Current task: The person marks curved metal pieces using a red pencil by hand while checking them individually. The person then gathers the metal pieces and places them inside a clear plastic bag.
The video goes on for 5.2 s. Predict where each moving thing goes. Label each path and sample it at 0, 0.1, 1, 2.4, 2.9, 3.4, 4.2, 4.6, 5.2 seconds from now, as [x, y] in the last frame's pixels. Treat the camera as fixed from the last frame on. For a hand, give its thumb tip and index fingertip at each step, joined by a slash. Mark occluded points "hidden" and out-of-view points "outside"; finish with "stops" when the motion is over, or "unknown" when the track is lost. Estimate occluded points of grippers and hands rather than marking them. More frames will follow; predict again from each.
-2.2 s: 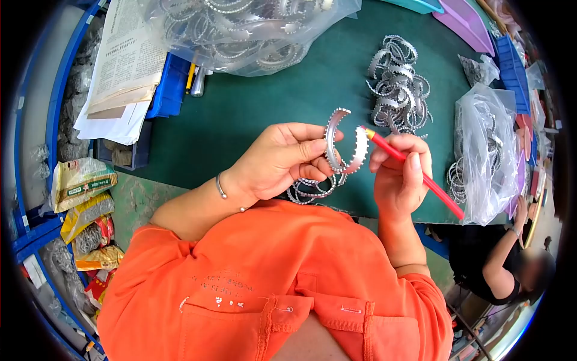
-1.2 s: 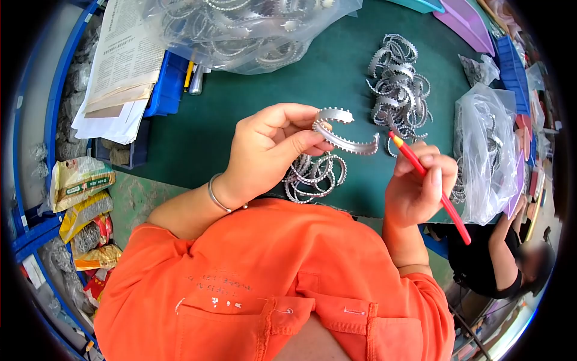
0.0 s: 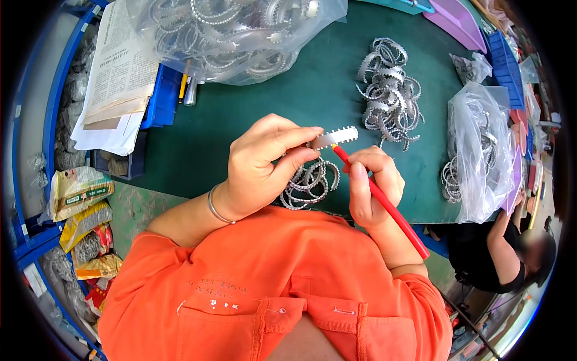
red pencil: [380, 200] [379, 199] [410, 133] [438, 7] [440, 4] [443, 8] [411, 68] [436, 82] [397, 160]
curved toothed metal piece: [334, 138] [333, 138] [395, 114] outside outside hidden hidden hidden hidden
curved toothed metal piece: hidden hidden hidden hidden hidden hidden [396, 51] [424, 66] [335, 141]
left hand: [310, 151]/[316, 131] [310, 153]/[316, 131] [295, 147]/[299, 137] [287, 130]/[293, 122] [283, 134]/[287, 126] unknown
right hand: [352, 163]/[358, 164] [350, 161]/[355, 164] [398, 108]/[407, 94] outside outside outside [399, 57]/[410, 54] [437, 67]/[437, 58] [374, 130]/[380, 123]

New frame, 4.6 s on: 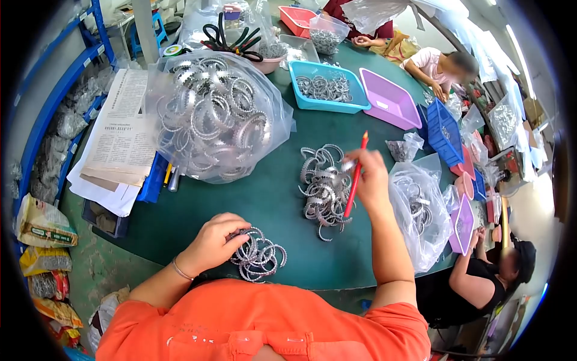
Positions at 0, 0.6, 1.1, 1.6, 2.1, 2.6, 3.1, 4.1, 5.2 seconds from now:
red pencil: [356, 175] [324, 236] [318, 241] [320, 241] [321, 235] [322, 237] [321, 242] [322, 248] hidden
curved toothed metal piece: [346, 165] [279, 227] [274, 231] [269, 229] [279, 227] [279, 226] [277, 223] [275, 230] hidden
left hand: [245, 236]/[247, 226] [264, 229]/[271, 225] [262, 235]/[267, 222] [259, 233]/[263, 229] [255, 223]/[260, 218] [257, 230]/[263, 215] [254, 225]/[263, 213] [252, 232]/[253, 208] [218, 79]/[221, 71]
right hand: [357, 163]/[356, 157] [306, 218]/[310, 212] [295, 228]/[305, 221] [302, 225]/[308, 222] [299, 225]/[310, 220] [304, 223]/[311, 220] [301, 228]/[311, 226] [291, 245]/[315, 234] [443, 357]/[469, 351]

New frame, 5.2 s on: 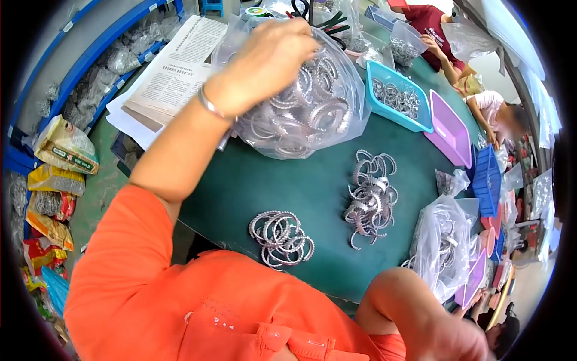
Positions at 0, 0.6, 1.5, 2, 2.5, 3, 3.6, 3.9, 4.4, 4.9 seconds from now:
red pencil: hidden hidden hidden hidden hidden hidden [385, 112] [370, 122] [475, 153] [460, 84]
large clear plastic bag of metal pieces: [296, 93] [296, 93] [296, 93] [296, 93] [296, 93] [296, 93] [296, 93] [293, 87] [334, 95] [339, 109]
curved toothed metal piece: hidden hidden hidden [366, 185] [348, 190] [345, 192] [342, 193] [342, 193] [342, 193] hidden
left hand: [314, 50]/[320, 43] [383, 172]/[390, 158] [372, 177]/[377, 171] [357, 189]/[365, 177] [339, 197]/[350, 185] unknown

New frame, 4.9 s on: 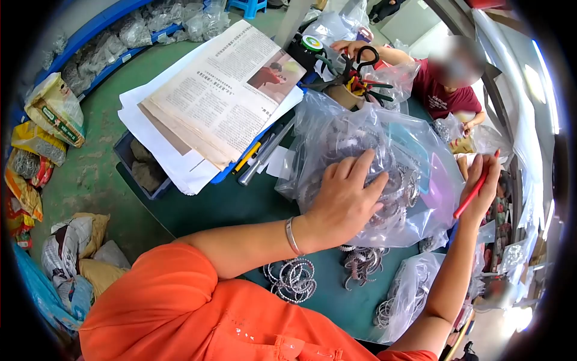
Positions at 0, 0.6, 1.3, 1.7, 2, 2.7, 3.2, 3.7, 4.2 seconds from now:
red pencil: [476, 187] [374, 82] [224, 94] [404, 54] [226, 98] [208, 98] [199, 86] [201, 87] [208, 85]
large clear plastic bag of metal pieces: [370, 173] [353, 185] stops
slim metal hand tool: [276, 144] [276, 144] [276, 144] [276, 144] [276, 144] [276, 144] [293, 113] [404, 69] [404, 42]
left hand: [376, 204]/[386, 175] [358, 152]/[339, 98] [217, 73]/[229, 48] [259, 74]/[229, 46] [215, 78]/[252, 70] [154, 67]/[166, 105] [130, 76]/[166, 80] [131, 76]/[165, 92] [138, 74]/[175, 85]
right hand: [476, 156]/[477, 157] [365, 63]/[369, 56] [276, 113]/[271, 95] [394, 65]/[393, 63] [302, 108]/[299, 97] [294, 135]/[291, 136] [316, 106]/[309, 103] [406, 84]/[406, 87] [410, 56]/[413, 57]

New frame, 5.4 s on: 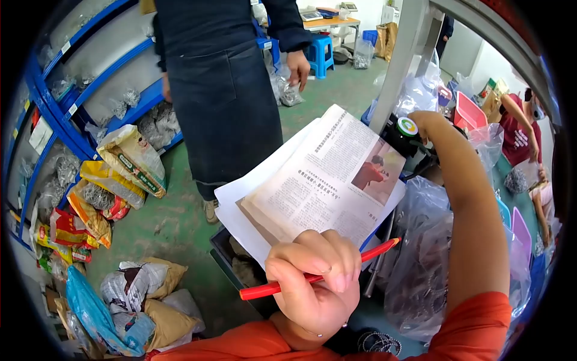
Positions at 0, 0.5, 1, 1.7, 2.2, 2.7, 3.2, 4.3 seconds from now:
red pencil: [323, 273] [331, 266] [332, 269] [368, 257] [368, 255] [365, 262] outside [492, 342]
large clear plastic bag of metal pieces: [422, 266] [422, 266] [422, 266] [422, 266] [422, 266] [422, 266] [422, 266] [453, 304]
small metal scissors: hidden hidden [511, 127] [515, 151] [516, 166] [520, 143] stops
left hand: [263, 267]/[315, 268] [264, 256]/[322, 265] [272, 255]/[329, 265] [310, 259]/[338, 266] [316, 255]/[339, 262] [296, 256]/[348, 257] outside [433, 277]/[434, 263]
right hand: [426, 138]/[413, 129] [418, 119]/[418, 114] [512, 127]/[513, 127] [521, 185]/[523, 183] [520, 184]/[522, 181] [502, 162]/[502, 162] [427, 359]/[416, 339] [501, 315]/[503, 321]

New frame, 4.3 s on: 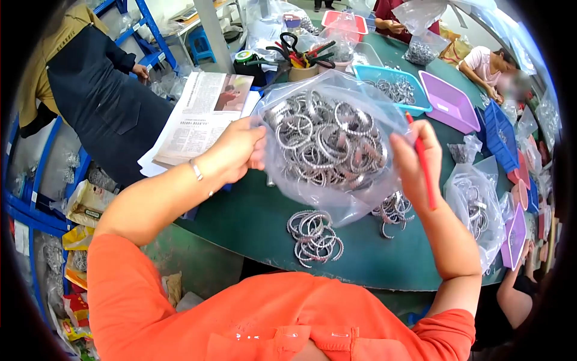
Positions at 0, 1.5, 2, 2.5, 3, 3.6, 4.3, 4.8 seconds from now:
red pencil: [422, 162] [448, 137] [443, 123] [377, 143] [362, 120] [404, 225] [392, 229] [401, 207]
large clear plastic bag of metal pieces: [329, 144] [335, 141] [319, 138] [319, 133] [307, 121] [317, 141] stops
left hand: [267, 124]/[271, 119] [283, 113]/[287, 121] [246, 101]/[256, 112] [280, 86]/[275, 85] [296, 84]/[291, 67] [308, 249]/[319, 205] [322, 274]/[324, 231] [305, 227]/[309, 224]
right hand: [399, 127]/[413, 133] [429, 119]/[423, 115] [414, 109]/[408, 109] [358, 143]/[366, 117] [341, 118]/[340, 97] [382, 219]/[386, 207] [384, 223]/[392, 219] [392, 200]/[401, 196]

